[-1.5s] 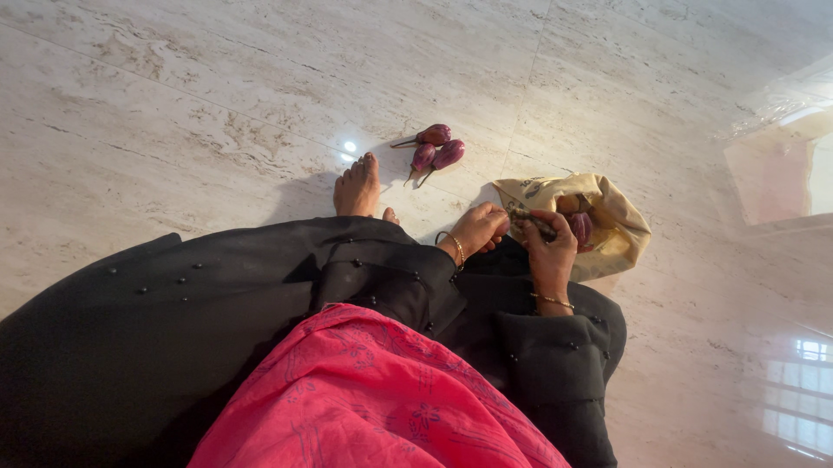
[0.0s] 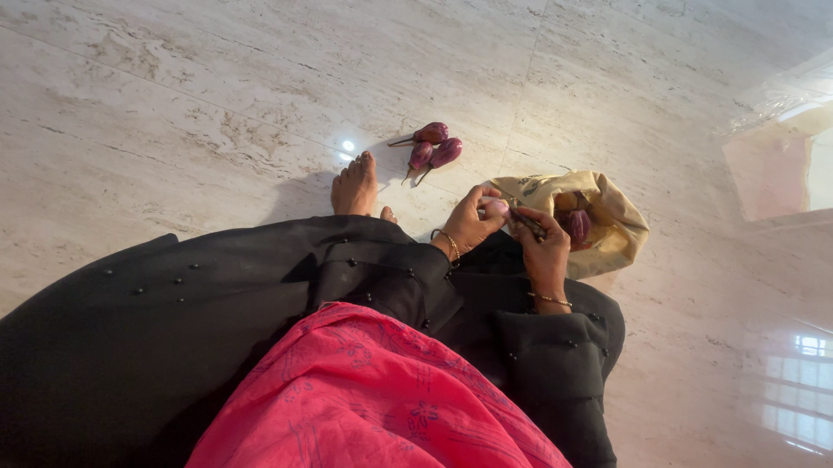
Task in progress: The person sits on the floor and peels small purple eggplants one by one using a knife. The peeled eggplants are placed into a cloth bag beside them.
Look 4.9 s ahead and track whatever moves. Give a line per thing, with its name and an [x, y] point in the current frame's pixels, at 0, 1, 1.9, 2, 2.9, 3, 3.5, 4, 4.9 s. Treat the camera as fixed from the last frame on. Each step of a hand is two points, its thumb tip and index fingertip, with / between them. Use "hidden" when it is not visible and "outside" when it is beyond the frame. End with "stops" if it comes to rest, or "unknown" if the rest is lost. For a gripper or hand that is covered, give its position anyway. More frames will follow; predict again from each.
left hand: [505, 217]/[500, 197] [495, 199]/[488, 194] [500, 207]/[501, 200] [502, 213]/[500, 198] [492, 200]/[498, 196] [489, 202]/[500, 199] [498, 203]/[490, 199] [490, 198]/[498, 209] [496, 203]/[486, 200]
right hand: [519, 224]/[520, 209] [512, 231]/[507, 220] [521, 222]/[522, 207] [518, 220]/[518, 205] [506, 226]/[505, 215] stops

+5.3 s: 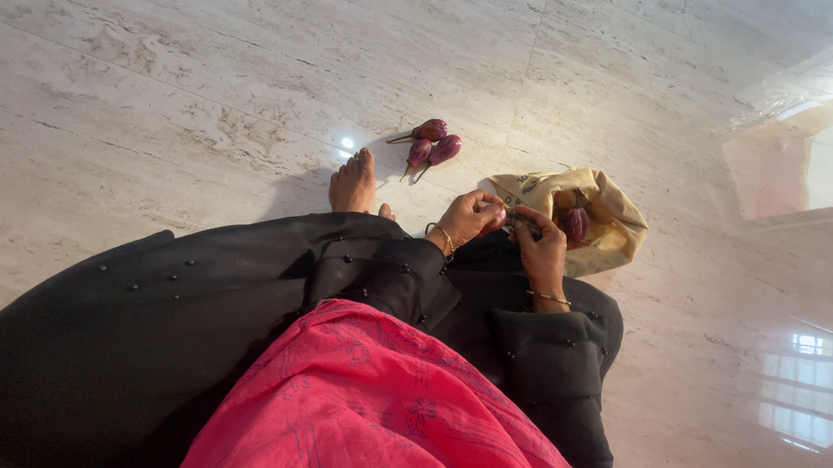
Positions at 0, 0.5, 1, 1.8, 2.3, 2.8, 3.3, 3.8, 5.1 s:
small pale purple eggplant: [496, 216] [484, 208] [493, 221] [479, 217] [484, 219] [484, 216] [483, 211] [486, 211] [490, 215]
left hand: [500, 206]/[499, 204] [494, 196]/[484, 197] [498, 204]/[499, 214] [477, 190]/[484, 211] [487, 203]/[493, 206] [494, 209]/[492, 209] stops

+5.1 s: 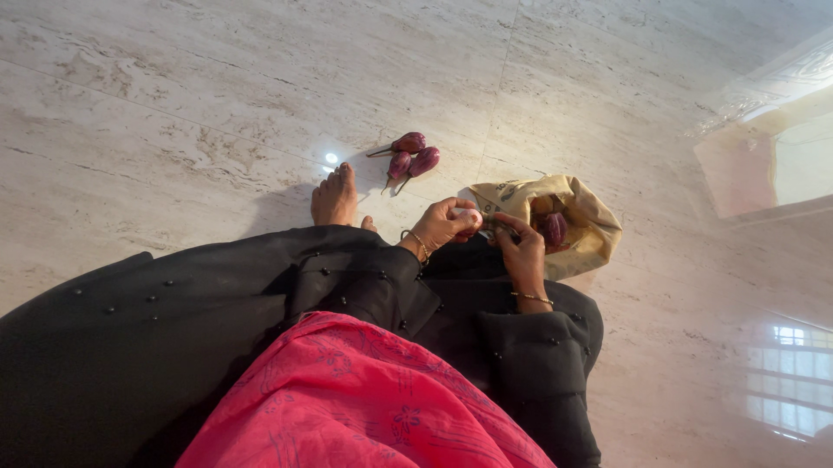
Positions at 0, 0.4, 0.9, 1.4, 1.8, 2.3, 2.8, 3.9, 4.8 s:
left hand: [475, 215]/[474, 208] [470, 212]/[461, 204] [480, 227]/[478, 208] [468, 224]/[461, 207] [476, 242]/[479, 216] [465, 227]/[459, 202] [474, 244]/[476, 219] stops
right hand: [497, 229]/[496, 215] [491, 232]/[488, 219] [504, 227]/[502, 213] [492, 231]/[488, 219] [502, 227]/[500, 213] [486, 243]/[479, 228] [500, 231]/[497, 218] stops

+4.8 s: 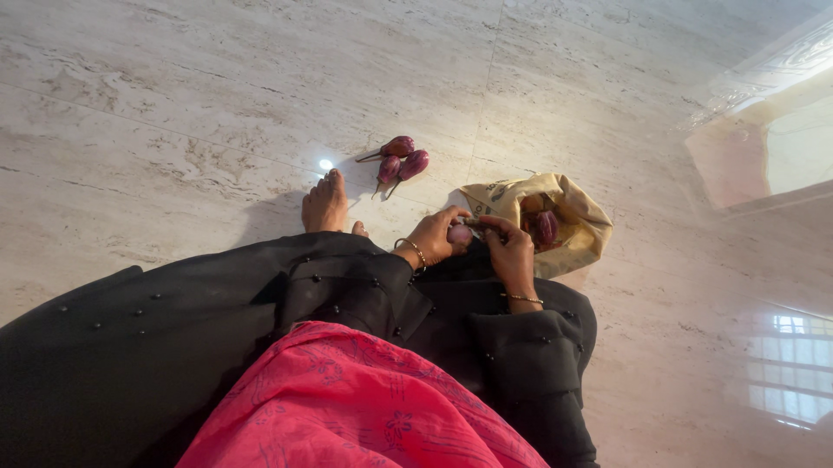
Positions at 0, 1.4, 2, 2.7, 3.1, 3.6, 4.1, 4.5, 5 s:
small pale purple eggplant: [459, 234] [451, 216] [458, 229] [452, 220] [455, 218] [454, 212] [457, 228] [454, 215] [453, 217]
left hand: [467, 247]/[467, 217] [458, 226]/[451, 198] [461, 240]/[464, 209] [460, 230]/[455, 198] [461, 213]/[458, 203] [450, 201]/[457, 201] [458, 209]/[461, 225] [449, 195]/[459, 212] [457, 208]/[459, 207]
right hand: [489, 231]/[485, 217] [485, 235]/[477, 224] [487, 229]/[484, 216] [484, 238]/[476, 228] [488, 232]/[481, 221] [480, 239]/[472, 229] [490, 231]/[483, 220] [486, 233]/[478, 223] [481, 234]/[475, 222]

